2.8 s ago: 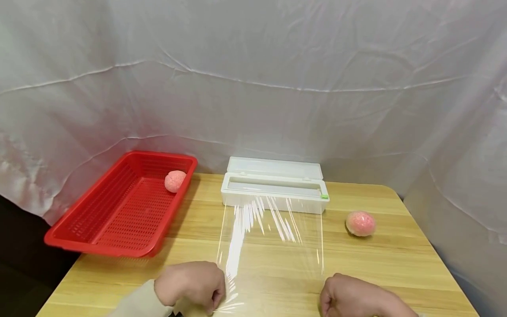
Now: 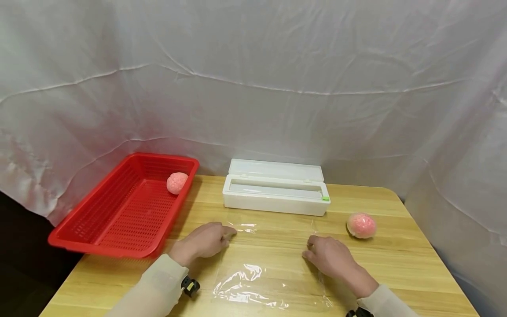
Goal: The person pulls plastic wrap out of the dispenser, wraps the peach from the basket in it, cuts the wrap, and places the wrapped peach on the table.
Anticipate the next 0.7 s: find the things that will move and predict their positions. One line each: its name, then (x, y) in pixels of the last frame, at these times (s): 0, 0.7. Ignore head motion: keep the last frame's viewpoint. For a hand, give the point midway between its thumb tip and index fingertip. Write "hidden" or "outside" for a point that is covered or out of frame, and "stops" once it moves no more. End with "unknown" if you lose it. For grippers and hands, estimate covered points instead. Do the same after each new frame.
left hand: (233, 237) (216, 193)

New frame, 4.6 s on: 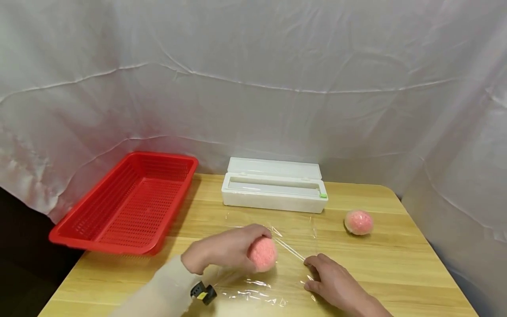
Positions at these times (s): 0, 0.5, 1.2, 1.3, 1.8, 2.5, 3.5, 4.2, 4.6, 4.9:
pink peach: (262, 254) (270, 271) stops
left hand: (265, 253) (274, 273) (279, 267) (280, 269) (280, 270) (277, 264) (264, 270) (248, 302) (247, 288) (255, 281)
right hand: (305, 276) (306, 276) (306, 276) (306, 276) (305, 275) (305, 278) (305, 282) (299, 305) (300, 292) (300, 289)

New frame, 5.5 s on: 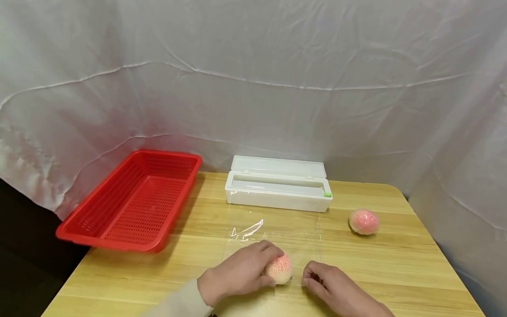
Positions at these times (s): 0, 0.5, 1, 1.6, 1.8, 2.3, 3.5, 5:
pink peach: (278, 269) (276, 258) (276, 253) (273, 250) (272, 249) (273, 248) (275, 241) (271, 225)
clear plastic wrap sheet: (276, 241) (278, 234) (278, 229) (277, 225) (276, 226) (274, 226) (276, 218) (275, 209)
left hand: (281, 269) (281, 253) (278, 246) (274, 240) (266, 239) (243, 225) (274, 241) (264, 218)
right hand: (304, 282) (312, 257) unknown

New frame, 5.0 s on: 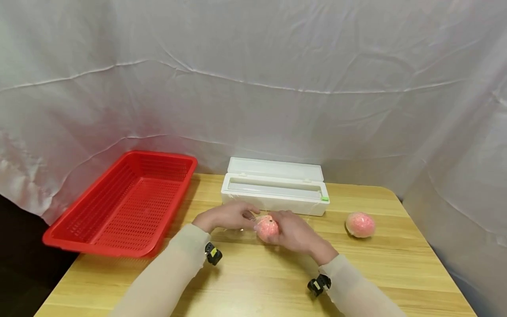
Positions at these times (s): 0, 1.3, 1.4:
left hand: (261, 222) (272, 227) (272, 229)

